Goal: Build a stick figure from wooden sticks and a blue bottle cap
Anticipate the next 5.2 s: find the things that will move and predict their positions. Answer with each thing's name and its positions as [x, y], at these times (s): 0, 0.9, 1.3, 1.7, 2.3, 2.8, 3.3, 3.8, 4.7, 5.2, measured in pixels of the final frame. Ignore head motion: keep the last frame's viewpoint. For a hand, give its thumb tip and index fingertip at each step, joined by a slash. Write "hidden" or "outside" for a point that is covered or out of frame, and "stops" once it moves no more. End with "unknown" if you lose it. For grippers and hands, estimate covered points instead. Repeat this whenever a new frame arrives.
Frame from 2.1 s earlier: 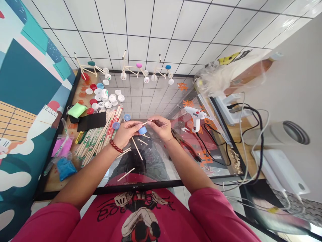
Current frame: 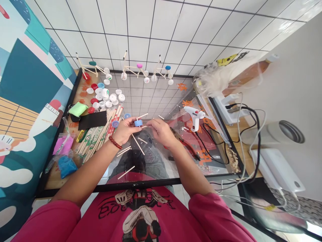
left hand: [144, 130]/[142, 119] [144, 128]/[140, 119] [144, 130]/[141, 120] [145, 134]/[144, 124] [142, 128]/[140, 120] [141, 126]/[138, 118] [142, 127]/[139, 119] [143, 129]/[141, 119] [143, 128]/[139, 119] [140, 124]/[137, 117]
right hand: [151, 126]/[145, 127] [146, 125]/[146, 121] [146, 125]/[146, 120] [147, 122]/[147, 119] [143, 128]/[144, 127] [143, 128]/[143, 129] [147, 125]/[144, 127] [148, 125]/[143, 126] [146, 126]/[145, 126] [154, 128]/[152, 124]

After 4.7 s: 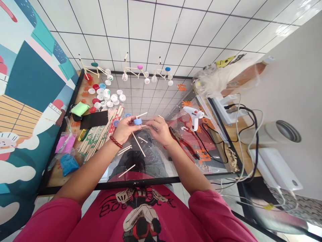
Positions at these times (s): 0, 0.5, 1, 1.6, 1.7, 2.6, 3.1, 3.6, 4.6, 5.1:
blue bottle cap with attached sticks: [138, 122] [136, 119] [133, 116] [136, 117] stops
white hot glue gun: [194, 115] [194, 115] [194, 115] [194, 114] [193, 113] [158, 125] [156, 125] [157, 125] [155, 127] [161, 126]
left hand: [143, 128]/[140, 119] [140, 123]/[137, 116] [134, 116]/[134, 113] [137, 119]/[136, 114] [138, 119]/[137, 115] [137, 119]/[135, 112] [137, 119]/[136, 113] stops
right hand: [146, 126]/[145, 126] [154, 127]/[152, 123] [174, 140]/[179, 133] [190, 120]/[196, 118] [188, 117]/[191, 117] [157, 130]/[159, 125] [156, 131]/[159, 127] [156, 131]/[160, 125] [155, 131]/[158, 127] [159, 131]/[161, 124]

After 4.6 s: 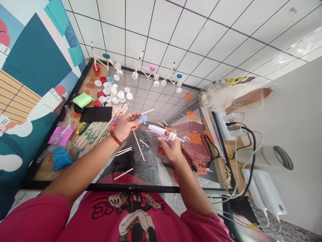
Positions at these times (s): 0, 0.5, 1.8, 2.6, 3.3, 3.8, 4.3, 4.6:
white hot glue gun: [163, 133] [169, 133] [195, 123] stops
right hand: [159, 137]/[163, 132] [163, 138]/[167, 130] [189, 134]/[191, 134] [154, 136]/[151, 135] [153, 128]/[152, 125] [154, 130]/[155, 129] [152, 131]/[151, 129] [152, 130]/[152, 127]

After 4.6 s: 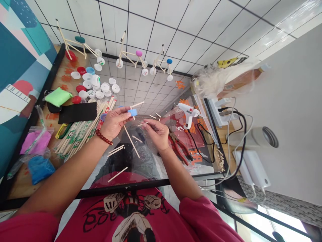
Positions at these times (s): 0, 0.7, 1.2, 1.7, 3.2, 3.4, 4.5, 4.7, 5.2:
blue bottle cap with attached sticks: [133, 112] [132, 112] [133, 113] [134, 115] [135, 117] [135, 117] stops
left hand: [132, 114]/[131, 110] [132, 114]/[131, 110] [132, 114]/[131, 110] [134, 116]/[133, 111] [135, 118]/[134, 112] [136, 119]/[134, 112] [136, 119]/[135, 111] [139, 122]/[136, 110] [139, 121]/[136, 111]
right hand: [144, 125]/[144, 121] [147, 123]/[150, 121] [148, 122]/[146, 114] [142, 124]/[143, 122] [143, 124]/[142, 124] [143, 125]/[141, 124] [141, 127]/[143, 118] [143, 126]/[141, 120] [144, 126]/[140, 123]

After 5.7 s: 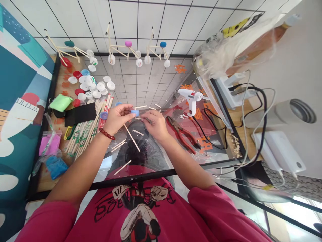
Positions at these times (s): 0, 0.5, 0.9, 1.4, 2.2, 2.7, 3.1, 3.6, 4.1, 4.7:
blue bottle cap with attached sticks: [135, 113] [136, 111] [135, 111] [139, 104] [137, 105] [133, 111] stops
short wooden stick: [140, 118] [141, 116] [140, 116] [142, 115] [145, 112] [140, 116] [139, 117] stops
left hand: [137, 115]/[134, 107] [140, 113]/[137, 105] [138, 114]/[135, 107] [133, 112]/[133, 100] [134, 109]/[137, 103] [131, 116]/[133, 109] stops
right hand: [142, 118]/[139, 118] [144, 117]/[141, 117] [144, 117]/[141, 116] [144, 116]/[141, 116] [148, 113]/[145, 112] [144, 117]/[140, 117] stops

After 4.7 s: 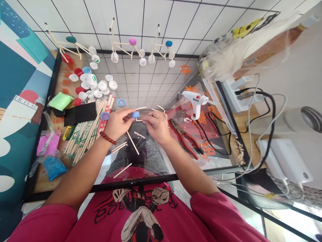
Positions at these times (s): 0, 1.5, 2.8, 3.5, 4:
right hand: [144, 120]/[141, 120] [146, 123]/[144, 119] [141, 138]/[140, 136] [148, 123]/[145, 119] [145, 122]/[142, 121]

